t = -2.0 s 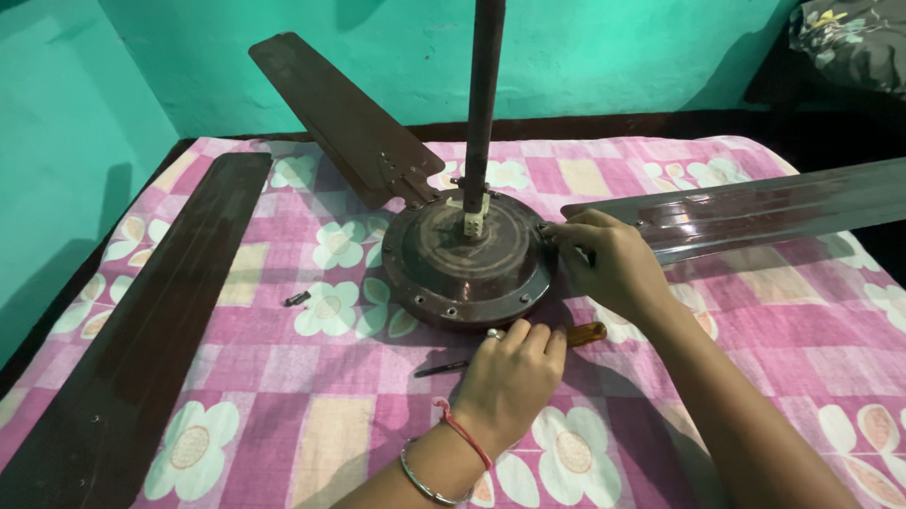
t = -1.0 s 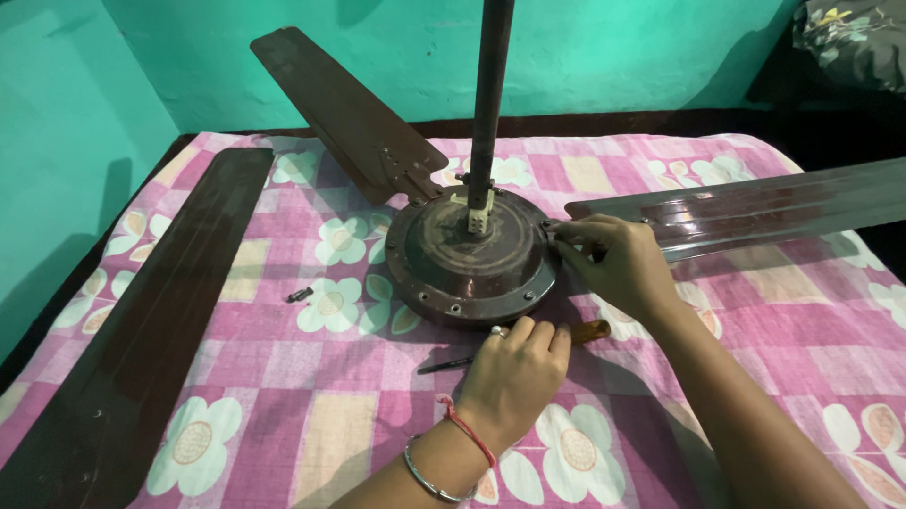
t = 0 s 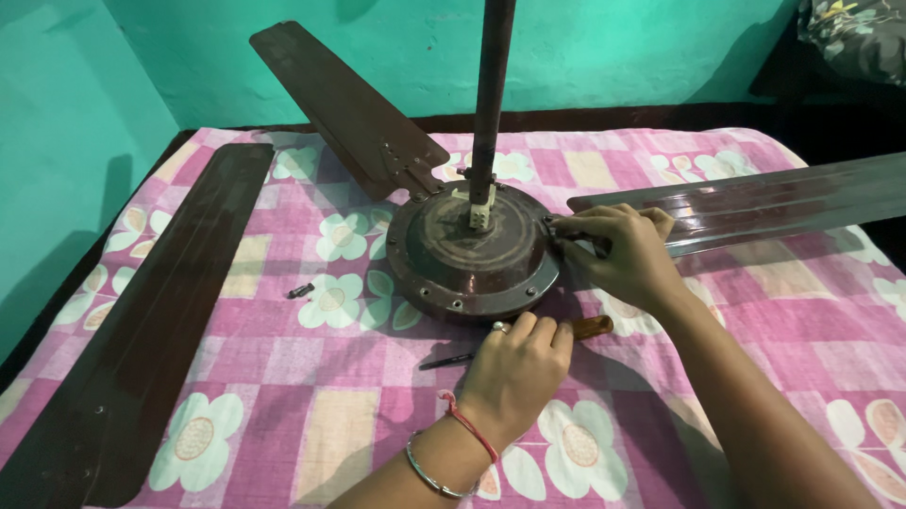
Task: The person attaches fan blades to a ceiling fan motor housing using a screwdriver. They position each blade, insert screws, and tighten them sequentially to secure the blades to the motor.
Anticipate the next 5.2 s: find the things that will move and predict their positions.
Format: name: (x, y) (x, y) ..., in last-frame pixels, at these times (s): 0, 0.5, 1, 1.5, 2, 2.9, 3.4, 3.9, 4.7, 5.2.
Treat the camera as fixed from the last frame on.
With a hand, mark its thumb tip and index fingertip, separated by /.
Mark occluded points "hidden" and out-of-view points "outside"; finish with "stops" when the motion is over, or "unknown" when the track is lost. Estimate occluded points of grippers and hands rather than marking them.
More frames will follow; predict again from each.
yellow-handled screwdriver: (579, 328) (580, 330) (523, 232) (589, 105) (588, 103) (601, 103) (614, 96) (616, 91) (617, 85) (624, 83)
left hand: (552, 350)/(560, 329) (557, 349)/(563, 327) (539, 252)/(525, 173) (610, 117)/outside (600, 126)/(616, 4) (607, 123)/(626, 12) (627, 115)/outside (626, 106)/outside (629, 97)/outside (632, 91)/outside

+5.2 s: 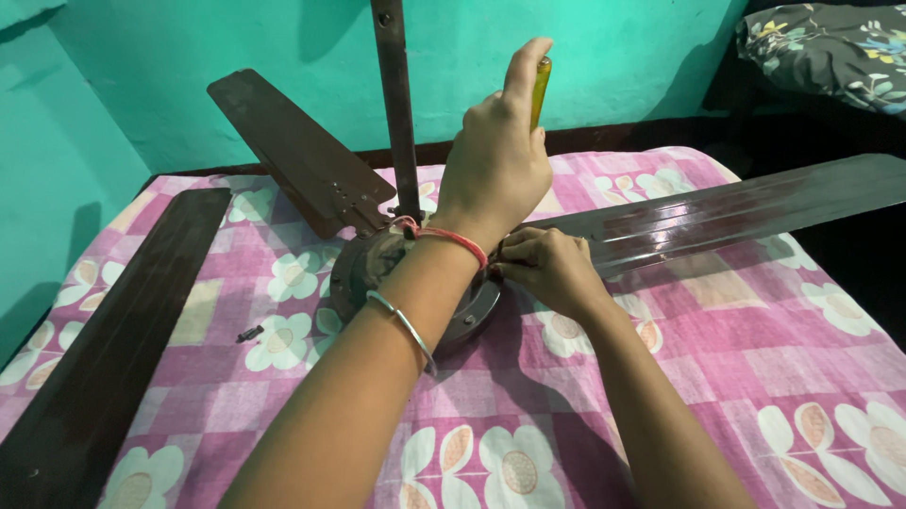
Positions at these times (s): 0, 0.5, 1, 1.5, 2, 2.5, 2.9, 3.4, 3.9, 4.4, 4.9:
yellow-handled screwdriver: (535, 116) (533, 110) (532, 109) (525, 121) (529, 118) (515, 114) (516, 116) (523, 117) (515, 113) stops
left hand: (545, 123)/(546, 25) (544, 119)/(542, 24) (545, 111)/(546, 23) (541, 134)/(534, 44) (533, 137)/(538, 41) (516, 129)/(515, 37) (524, 130)/(519, 34) (539, 132)/(523, 49) (532, 122)/(521, 33) (528, 130)/(510, 46) (525, 126)/(514, 33)

